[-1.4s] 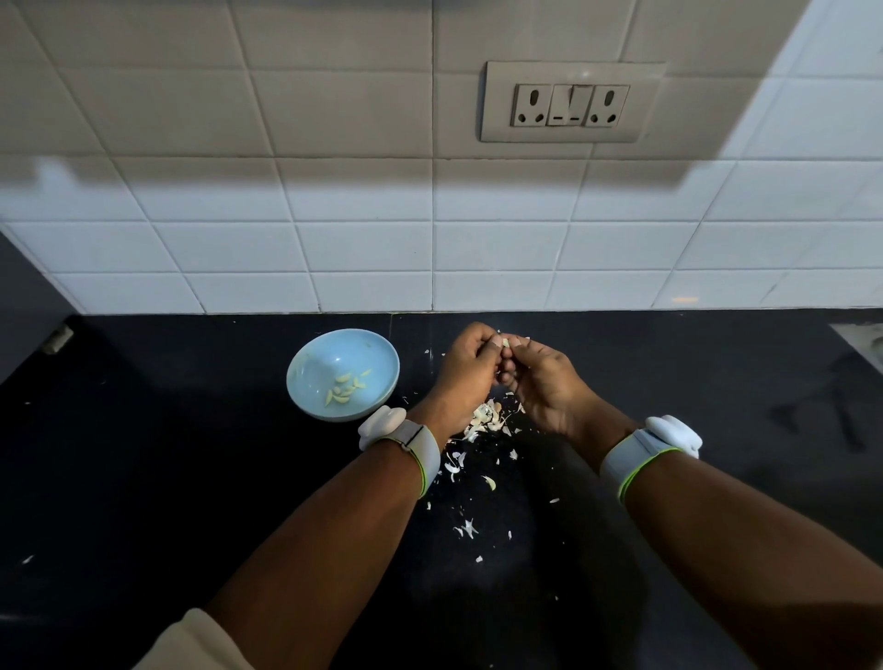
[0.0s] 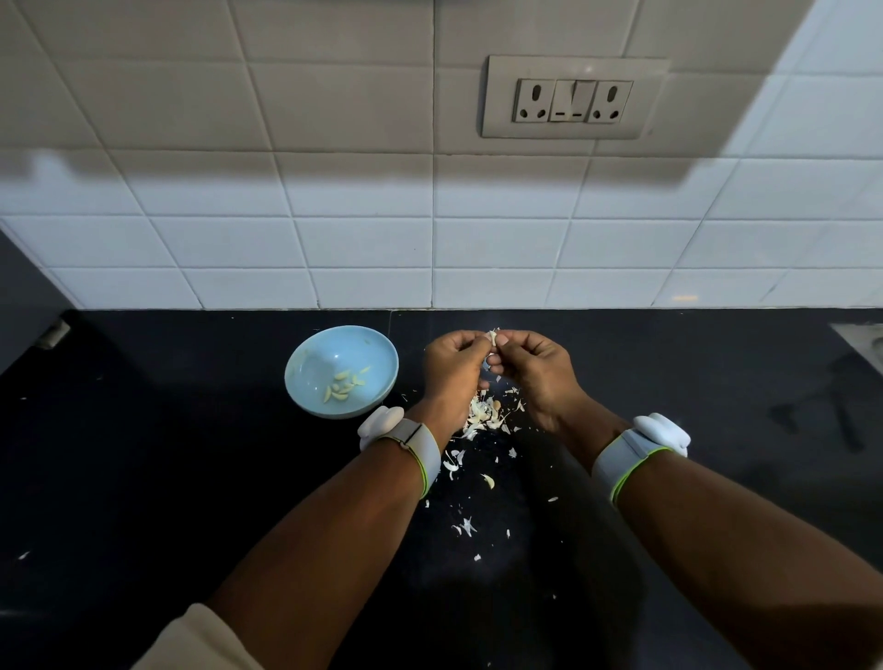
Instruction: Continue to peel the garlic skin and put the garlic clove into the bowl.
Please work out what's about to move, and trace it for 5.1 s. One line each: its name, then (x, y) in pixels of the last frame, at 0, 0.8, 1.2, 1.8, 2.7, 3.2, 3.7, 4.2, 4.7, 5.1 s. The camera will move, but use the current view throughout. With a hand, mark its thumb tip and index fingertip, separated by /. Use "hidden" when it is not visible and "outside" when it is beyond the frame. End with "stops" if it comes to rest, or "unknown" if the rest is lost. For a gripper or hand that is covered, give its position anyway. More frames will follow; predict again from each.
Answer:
small garlic clove: (494, 338) (501, 345) (503, 352) (487, 352) (503, 351) (508, 350) (497, 345) (499, 361) (502, 363) (495, 356)
left hand: (487, 340)/(490, 344) (478, 357)/(480, 364) (498, 350)/(502, 350) (483, 352)/(484, 357) (477, 351)/(489, 365) (500, 362)/(497, 354) (489, 352)/(490, 351) (487, 362)/(490, 361) (500, 362)/(500, 370) (495, 355)/(495, 361)
right hand: (498, 343)/(491, 342) (507, 349)/(504, 347) (508, 355)/(508, 353) (508, 366)/(517, 362) (510, 347)/(501, 356) (516, 343)/(508, 362) (514, 356)/(506, 352) (504, 359)/(499, 359) (508, 357)/(505, 361) (503, 355)/(496, 362)

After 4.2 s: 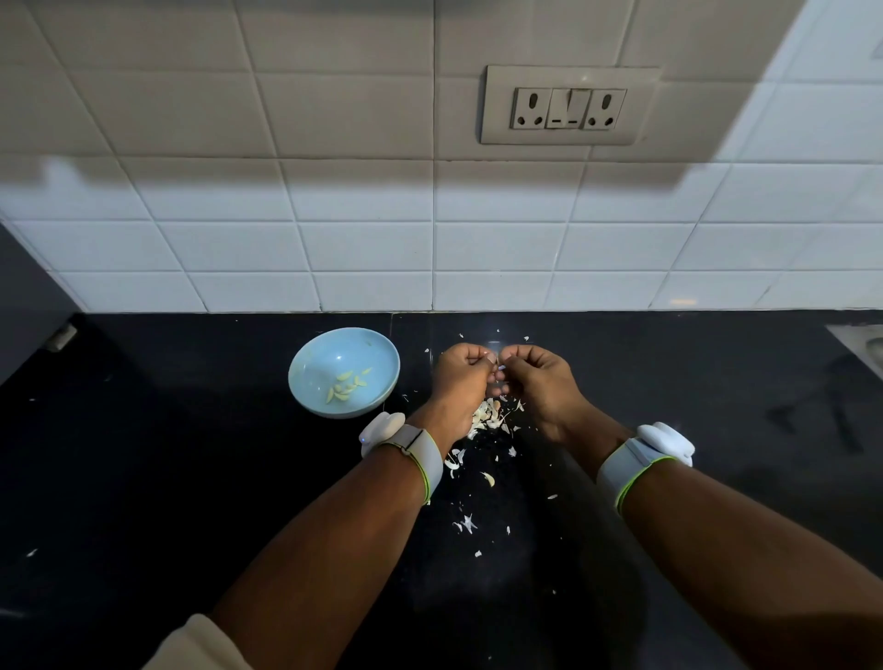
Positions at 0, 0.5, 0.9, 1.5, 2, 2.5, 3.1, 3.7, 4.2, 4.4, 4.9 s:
small garlic clove: (498, 361) (502, 363) (495, 356) (500, 350) (499, 351) (502, 348) (498, 351) (502, 343) (502, 346) (500, 344) (496, 343)
left hand: (487, 362)/(490, 361) (500, 361)/(499, 369) (495, 355)/(495, 361) (493, 343)/(502, 367) (474, 347)/(492, 357) (496, 350)/(498, 350) (485, 347)/(490, 354) (483, 349)/(473, 368) (493, 343)/(495, 351) (491, 344)/(495, 351) (486, 337)/(497, 349)

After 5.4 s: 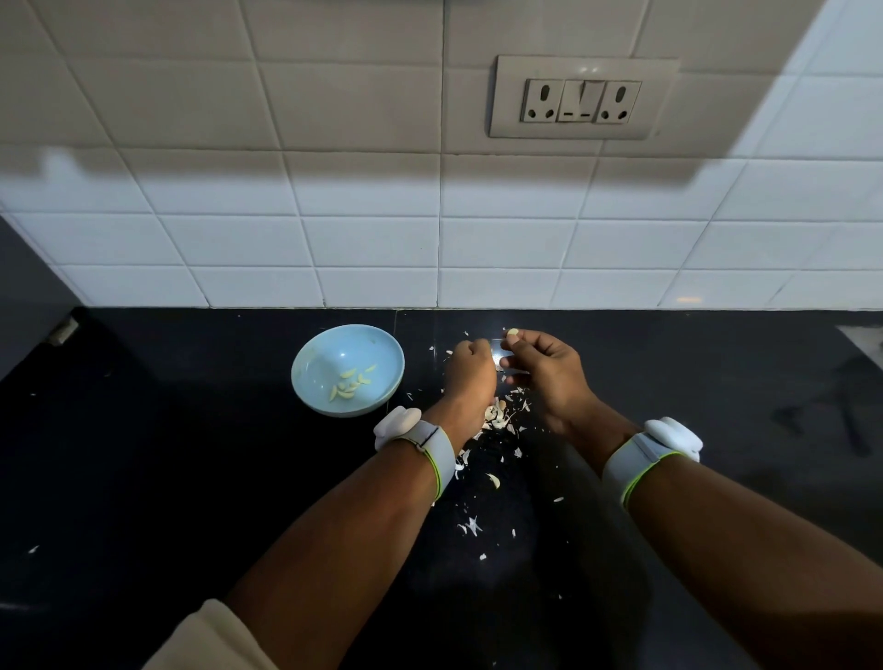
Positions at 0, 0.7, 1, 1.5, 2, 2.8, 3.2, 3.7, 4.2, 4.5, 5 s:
small garlic clove: (512, 333) (511, 348) (499, 347) (386, 354) (379, 394) stops
curved garlic clove: (494, 479) (494, 479) (494, 479) (494, 479) (494, 479) (481, 428) (488, 392) (500, 394) hidden hidden hidden
left hand: (476, 346)/(491, 357) (483, 364)/(483, 359) (499, 372)/(490, 409) (467, 414)/(464, 434) (460, 398)/(449, 415) (449, 393)/(455, 407) (485, 398)/(487, 402) (467, 380)/(476, 382) (451, 381)/(462, 388) (451, 385)/(461, 392) (455, 389)/(466, 393)
right hand: (510, 340)/(504, 341) (510, 357)/(506, 358) (499, 353)/(500, 368) (389, 354)/(395, 364) (474, 373)/(489, 383) (487, 432)/(484, 431) (495, 399)/(499, 391) (500, 393)/(507, 406) (486, 411)/(477, 415) (482, 415)/(481, 418) (488, 425)/(482, 423)

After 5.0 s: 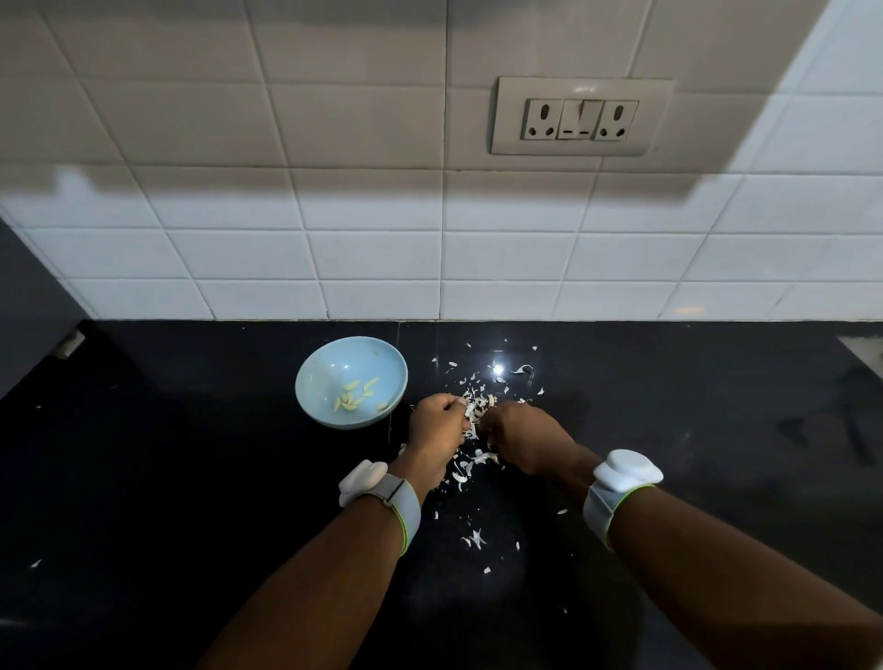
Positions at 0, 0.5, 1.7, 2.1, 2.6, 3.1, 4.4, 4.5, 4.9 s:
curved garlic clove: hidden (485, 399) hidden hidden hidden (520, 404) (503, 379) (503, 379) (512, 365)
left hand: (458, 400)/(468, 405) (475, 400)/(486, 409) (492, 409)/(497, 421) (502, 410)/(498, 431) (503, 410)/(498, 431) (503, 402)/(508, 413) (499, 386)/(501, 383) (497, 386)/(501, 382) (495, 395)/(499, 401)
right hand: (491, 437)/(484, 434) (491, 401)/(483, 401) (538, 434)/(539, 429) (541, 438)/(540, 432) (541, 431)/(532, 435) (525, 409)/(520, 412) (511, 385)/(503, 380) (509, 384)/(502, 380) (517, 374)/(510, 371)

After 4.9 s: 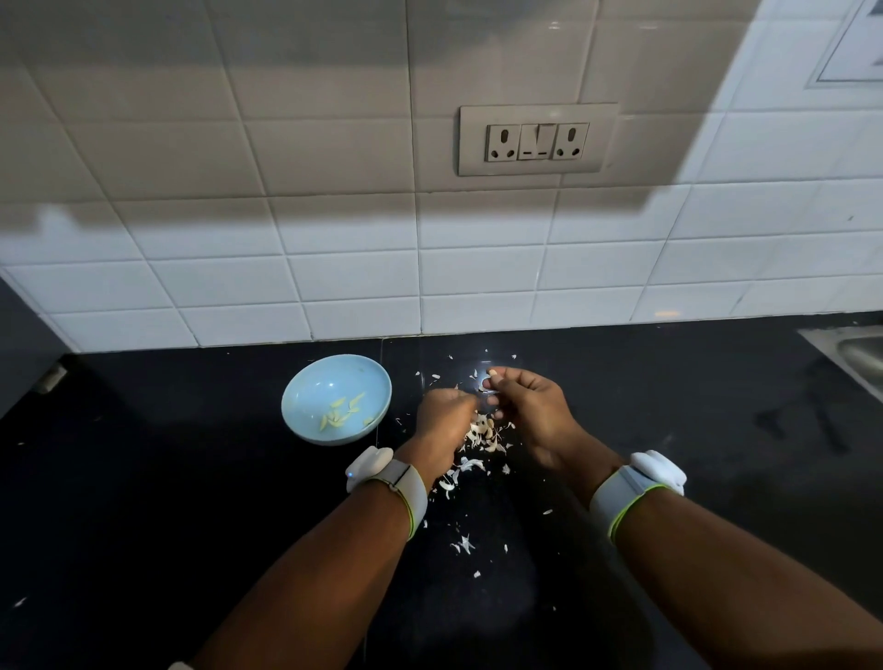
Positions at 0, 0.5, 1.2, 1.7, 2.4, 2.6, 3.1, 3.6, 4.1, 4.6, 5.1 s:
curved garlic clove: (491, 373) (490, 377) (486, 380) (483, 380) (486, 371) (486, 373) (485, 377) (477, 380) (481, 378) (481, 379) (467, 380)
left hand: (476, 402)/(480, 408) (457, 391)/(472, 396) (481, 382)/(485, 391) (477, 391)/(480, 388) (459, 393)/(470, 416) (469, 389)/(467, 410) (479, 369)/(475, 393) (476, 379)/(476, 386) (482, 379)/(489, 386) (476, 384)/(481, 392) (465, 385)/(470, 389)
right hand: (495, 381)/(489, 378) (494, 383)/(488, 379) (492, 384)/(483, 383) (484, 386)/(477, 385) (491, 377)/(484, 369) (493, 380)/(486, 372) (493, 388)/(490, 376) (485, 381)/(488, 404) (493, 383)/(487, 390) (487, 382)/(478, 381) (473, 387)/(468, 380)

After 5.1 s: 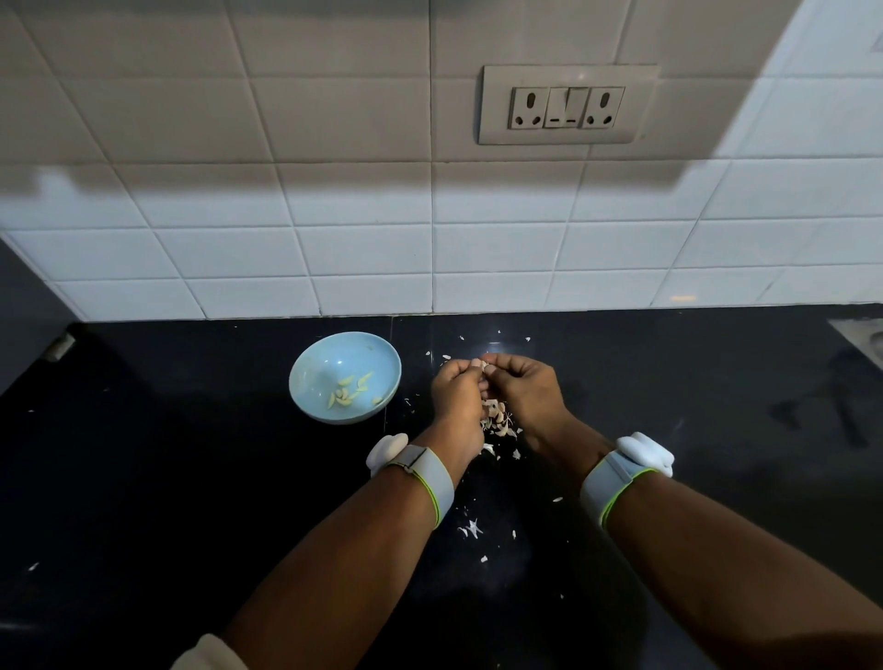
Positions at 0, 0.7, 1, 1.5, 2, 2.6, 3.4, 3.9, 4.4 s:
left hand: (477, 368)/(483, 372) (477, 363)/(486, 372) (474, 363)/(487, 372) (473, 357)/(486, 370) (474, 366)/(487, 375) (475, 362)/(477, 352) (489, 359)/(492, 354) (490, 360)/(489, 356) (492, 366)/(494, 362)
right hand: (486, 371)/(481, 363) (489, 371)/(482, 372) (495, 375)/(487, 371) (488, 378)/(479, 359) (489, 368)/(479, 365) (500, 357)/(496, 356) (515, 353)/(521, 371) (499, 353)/(497, 363) (501, 359)/(498, 372)

